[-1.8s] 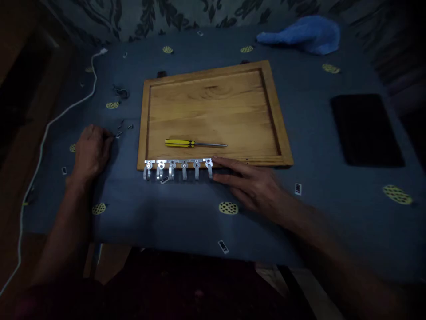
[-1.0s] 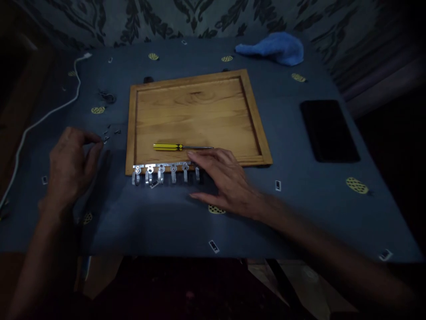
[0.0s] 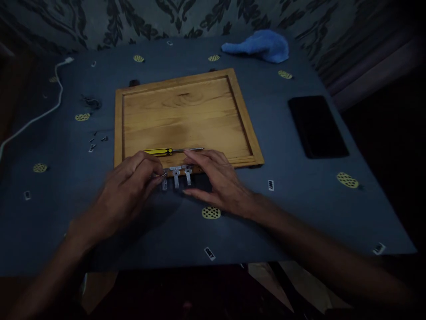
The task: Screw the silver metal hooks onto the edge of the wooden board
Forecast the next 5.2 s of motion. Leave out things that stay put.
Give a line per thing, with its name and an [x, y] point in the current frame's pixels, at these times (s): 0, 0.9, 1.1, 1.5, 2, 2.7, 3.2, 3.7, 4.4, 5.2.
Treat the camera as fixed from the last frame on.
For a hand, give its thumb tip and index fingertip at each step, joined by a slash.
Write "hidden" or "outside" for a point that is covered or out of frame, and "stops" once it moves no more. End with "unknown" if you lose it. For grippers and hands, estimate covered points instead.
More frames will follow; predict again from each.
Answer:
small metal screw: [164, 174] [170, 168] [171, 168] [171, 168] hidden hidden hidden hidden hidden [175, 169]
left hand: [161, 175]/[162, 177] [168, 167]/[169, 170] [168, 168]/[168, 170] [169, 170]/[170, 172] [173, 167]/[171, 173] [174, 170]/[177, 171] stops
right hand: [183, 190]/[181, 147] [187, 184]/[176, 152] [186, 185]/[176, 155] [182, 187]/[170, 155] [182, 187]/[172, 159] [185, 186]/[175, 150] stops

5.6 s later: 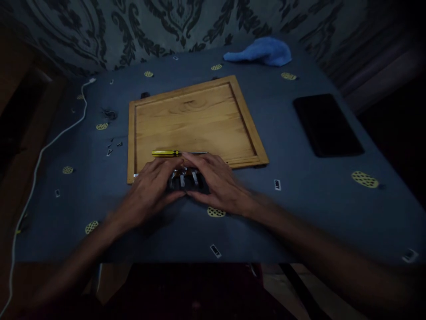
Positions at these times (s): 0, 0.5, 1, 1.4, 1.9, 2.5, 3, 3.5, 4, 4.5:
yellow and black screwdriver: [178, 153] [178, 153] [178, 153] [178, 153] [178, 153] [178, 154] [172, 147] [138, 144] [158, 158] [159, 159]
left hand: [183, 190]/[186, 164] [182, 188]/[186, 168] [180, 187]/[184, 169] [179, 187]/[183, 169] [179, 187]/[181, 168] [163, 156]/[165, 153] [158, 148]/[155, 146] [113, 120]/[116, 116] [153, 146]/[150, 136] [155, 150]/[154, 139]

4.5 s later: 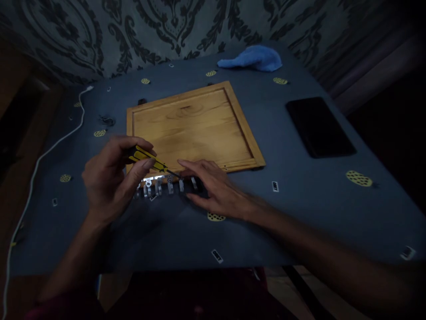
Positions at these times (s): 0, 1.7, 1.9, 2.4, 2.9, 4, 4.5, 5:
yellow and black screwdriver: [158, 164] [168, 166] [168, 166] [167, 168] stops
left hand: [153, 157]/[152, 147] [161, 166]/[161, 140] [164, 166]/[158, 140] [161, 167]/[163, 143] [162, 170]/[163, 148] [163, 167]/[165, 143] [165, 170]/[163, 145] [165, 170]/[163, 144]
right hand: [188, 192]/[174, 161] [188, 194]/[172, 166] stops

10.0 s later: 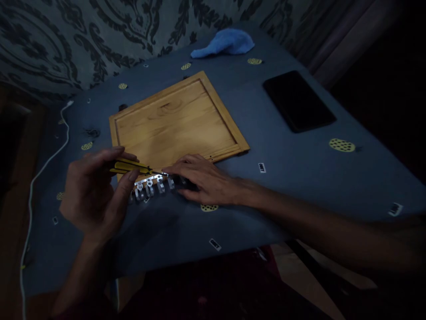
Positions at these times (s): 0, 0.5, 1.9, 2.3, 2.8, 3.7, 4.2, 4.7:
left hand: [140, 172]/[115, 146] [141, 173]/[119, 148] [145, 172]/[127, 150] [144, 171]/[121, 142] [146, 167]/[128, 138] [137, 167]/[116, 142] [143, 168]/[129, 146] [143, 167]/[132, 142]

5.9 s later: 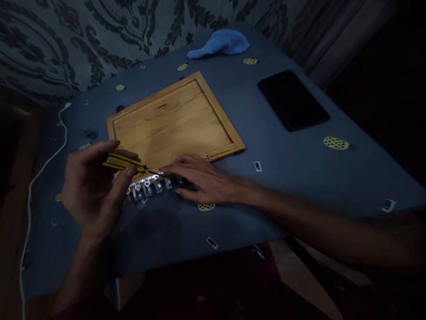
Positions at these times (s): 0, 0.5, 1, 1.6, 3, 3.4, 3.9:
left hand: [141, 167]/[117, 140] [140, 168]/[119, 141] [145, 167]/[126, 141] [145, 164]/[135, 139] [143, 170]/[121, 143] [136, 168]/[111, 141] [141, 168]/[124, 142]

